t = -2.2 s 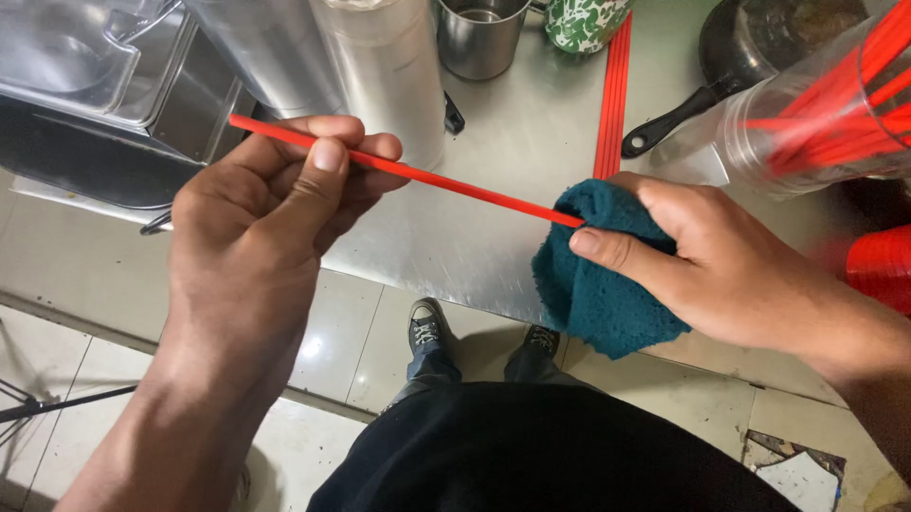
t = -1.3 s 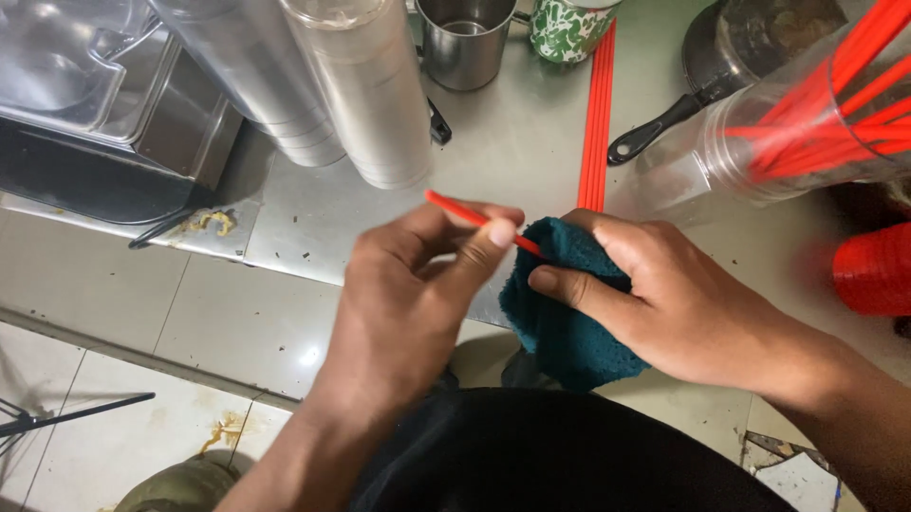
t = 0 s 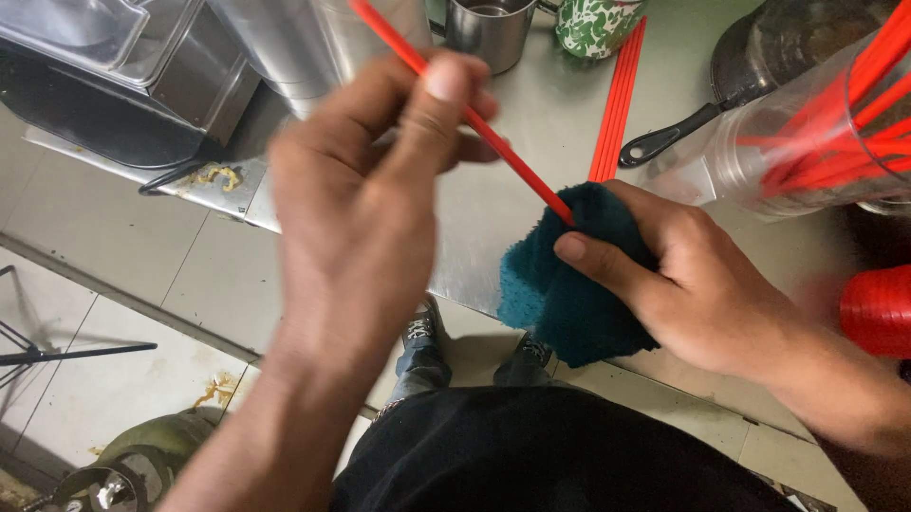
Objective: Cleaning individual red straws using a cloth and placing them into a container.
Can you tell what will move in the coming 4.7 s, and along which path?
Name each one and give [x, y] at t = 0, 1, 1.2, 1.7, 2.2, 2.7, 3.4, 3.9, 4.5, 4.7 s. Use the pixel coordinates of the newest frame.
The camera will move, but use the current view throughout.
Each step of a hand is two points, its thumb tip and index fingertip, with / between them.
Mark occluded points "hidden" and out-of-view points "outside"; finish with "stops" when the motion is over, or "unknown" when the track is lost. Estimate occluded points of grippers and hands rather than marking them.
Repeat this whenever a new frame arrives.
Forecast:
red straw: [477, 124] [478, 76] [620, 142] [553, 255] [526, 237] [645, 153] [555, 239] [568, 202] [725, 99] [582, 228]
teal cloth: [576, 279] [609, 241] [607, 201] [563, 192] [572, 163] [544, 202] [615, 171] [619, 144] [582, 169] [599, 169]
left hand: [444, 81]/[475, 73] [453, 119]/[501, 133] [537, 234]/[568, 244] [524, 287]/[547, 298] [439, 302]/[450, 302] [517, 259]/[524, 270] [453, 307]/[466, 317] [509, 254]/[522, 264] [560, 239]/[563, 253] [527, 268]/[533, 288]
right hand: [562, 248]/[559, 249] [724, 162]/[633, 177] [767, 105]/[618, 134] [645, 132]/[604, 134] [674, 106]/[647, 103] [613, 171]/[565, 185] [713, 132]/[671, 117] [710, 130]/[648, 106] [679, 148]/[621, 157] [709, 135]/[658, 125]

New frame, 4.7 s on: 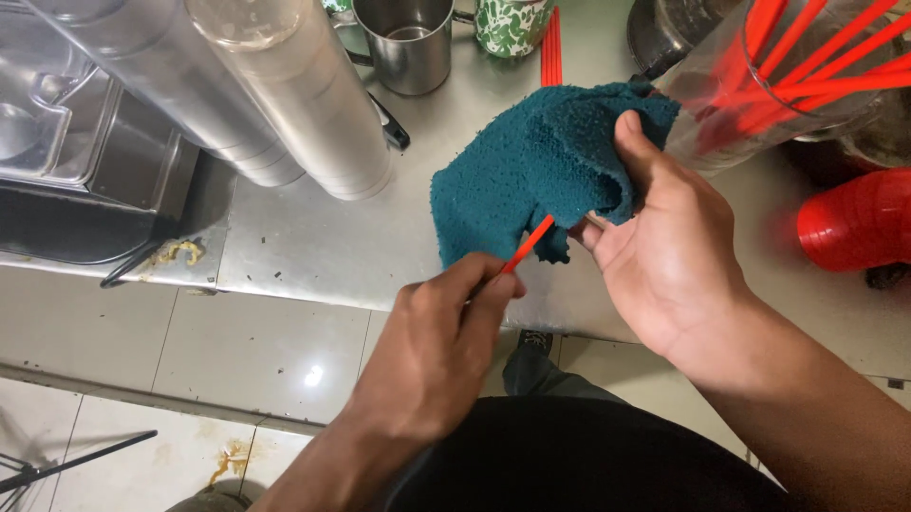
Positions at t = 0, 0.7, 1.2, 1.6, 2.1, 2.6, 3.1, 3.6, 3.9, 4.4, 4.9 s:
red straw: [544, 228] [567, 103] [537, 221] [490, 184] [696, 100] [589, 257] [526, 254] [521, 232] [582, 105] [400, 134] [309, 160]
teal cloth: [548, 168] [530, 169] [537, 151] [567, 155] [593, 184] [600, 193] [559, 195] [552, 165] [494, 207] [489, 255] [533, 259]
left hand: [501, 277]/[512, 294] [468, 259]/[488, 275] [478, 302]/[492, 324] [450, 299]/[473, 314] [575, 272]/[568, 280] [558, 298]/[548, 300] [507, 278]/[503, 302] [473, 281]/[479, 297] [482, 282]/[483, 301] [434, 163]/[435, 140] [192, 108]/[253, 132]
right hand: [639, 118]/[592, 116] [621, 125]/[550, 128] [622, 93]/[590, 100] [659, 99]/[589, 113] [666, 138]/[610, 144] [686, 142]/[623, 145] [629, 146]/[572, 148] [637, 113]/[594, 112] [551, 172]/[512, 175] [472, 253]/[470, 214] [517, 266]/[510, 228]

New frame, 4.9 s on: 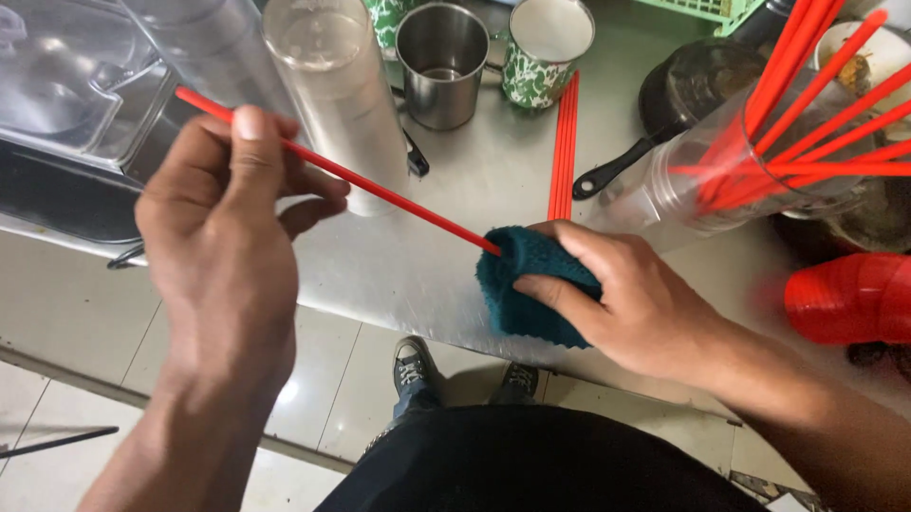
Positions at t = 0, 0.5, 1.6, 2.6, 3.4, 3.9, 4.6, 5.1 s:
red straw: [349, 175] [361, 162] [423, 77] [501, 236] [472, 126] [605, 72] [531, 103] [464, 2]
teal cloth: [538, 284] [542, 291] [572, 243] [536, 161] [540, 149] [558, 168] [557, 199] [565, 213]
left hand: [260, 121]/[304, 146] [261, 101]/[315, 125] [433, 175]/[462, 174] [467, 269]/[471, 283] [399, 235]/[401, 207] [496, 170]/[492, 149] [548, 86]/[546, 104] [546, 99]/[554, 116]
right hand: [523, 289]/[518, 255] [537, 279]/[517, 261] [607, 213]/[569, 232] [599, 116]/[561, 125] [629, 83]/[554, 116] [589, 111]/[562, 137] [536, 169]/[559, 157] [552, 191]/[564, 178]

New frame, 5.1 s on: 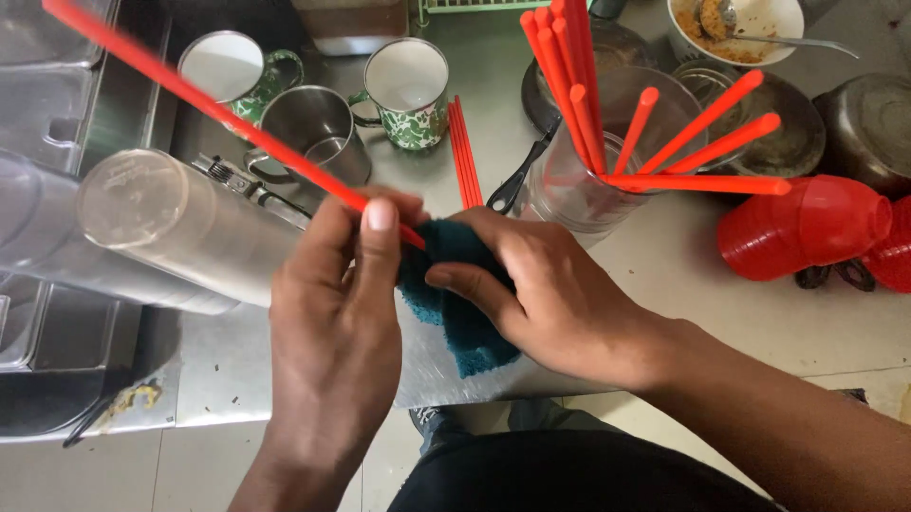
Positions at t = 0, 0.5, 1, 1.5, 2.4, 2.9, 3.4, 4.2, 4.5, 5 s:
red straw: [256, 135] [196, 269] [471, 127] [384, 300] [489, 165] [480, 161] [416, 217] [243, 232] [246, 179] [270, 224]
teal cloth: [458, 292] [478, 265] [417, 215] [441, 196] [446, 257] [454, 239] [448, 286] [452, 326] [469, 309] [477, 264]
left hand: [381, 206]/[406, 206] [125, 247]/[224, 239] [411, 317]/[415, 336] [364, 324]/[374, 337] [417, 291]/[412, 262] [443, 299]/[433, 228] [412, 154]/[409, 171] outside/[114, 144] [88, 186]/[95, 150] [164, 139]/[228, 153]
right hand: [434, 279]/[448, 251] [498, 219]/[488, 224] [442, 193]/[420, 182] [467, 171]/[452, 162] [465, 219]/[436, 222] [470, 197]/[447, 208] [432, 261]/[432, 236] [451, 315]/[454, 291] [480, 293]/[479, 281] [532, 213]/[497, 224]

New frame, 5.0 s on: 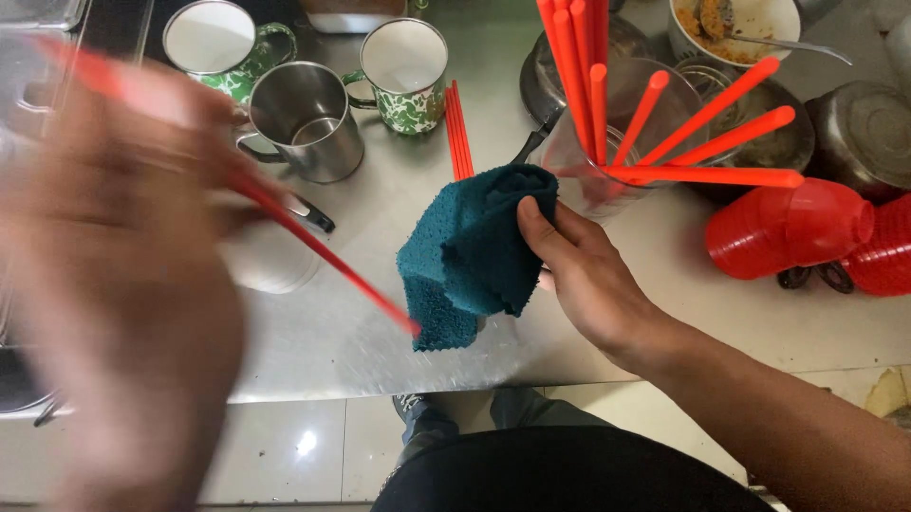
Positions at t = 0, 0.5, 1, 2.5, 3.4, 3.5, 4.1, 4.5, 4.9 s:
red straw: [263, 199] [460, 189] [430, 299] [465, 184] [462, 177] [481, 159] [478, 161] [484, 147] [498, 153]
teal cloth: [473, 253] [480, 190] [459, 201] [422, 259] [423, 255] [429, 236] [414, 240] [412, 224] [418, 226]
left hand: [152, 101]/[221, 123] [462, 200]/[458, 193] [450, 283]/[446, 284] [382, 300]/[384, 281] [380, 294]/[398, 263] [396, 291]/[391, 269] [390, 318]/[412, 327] [413, 313]/[431, 316] [446, 313]/[435, 324]
right hand: [530, 203]/[494, 214] [515, 148]/[461, 174] [509, 142]/[471, 161] [454, 208]/[425, 224] [456, 207]/[431, 221] [473, 181]/[447, 193] [460, 186]/[430, 195] [470, 166]/[439, 176] [494, 168]/[454, 174]

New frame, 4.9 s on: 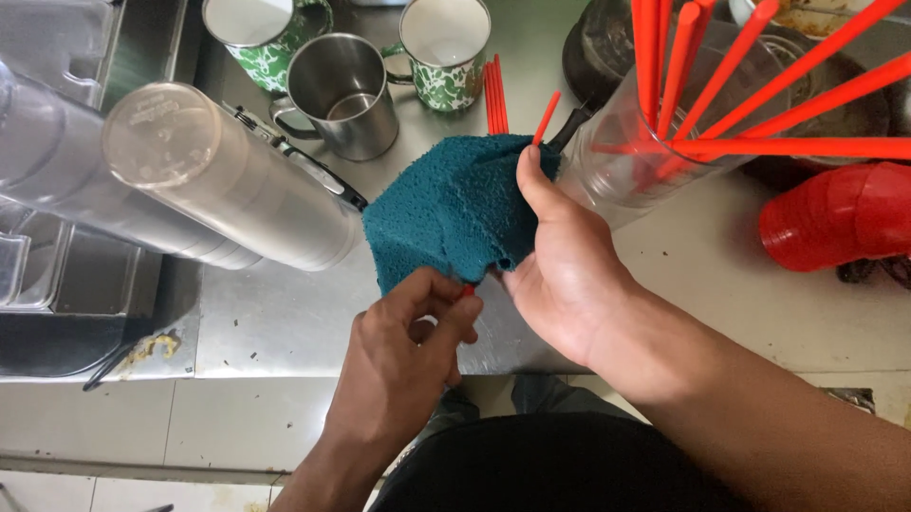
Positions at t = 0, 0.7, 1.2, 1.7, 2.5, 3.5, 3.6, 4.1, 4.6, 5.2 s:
red straw: [541, 134] [530, 145] [418, 275] [457, 150] [418, 196] [97, 241] outside [329, 98] [661, 23] hidden
teal cloth: [453, 210] [444, 230] [465, 225] [460, 234] [475, 312] [500, 342] [507, 339] [510, 336] [510, 324] [576, 318]
left hand: [480, 302]/[468, 312] [431, 297]/[442, 323] [342, 336]/[351, 335] [407, 296]/[412, 284] [437, 206]/[439, 235] [183, 244]/[222, 236] [20, 176]/[89, 168] unknown
right hand: [536, 151]/[492, 157] [504, 175]/[460, 198] [534, 165]/[489, 174] [508, 179]/[466, 188] [460, 286]/[457, 266] [503, 322]/[524, 308] [516, 321]/[528, 307] [515, 316]/[513, 300] [508, 301]/[519, 301] [581, 271]/[573, 266]

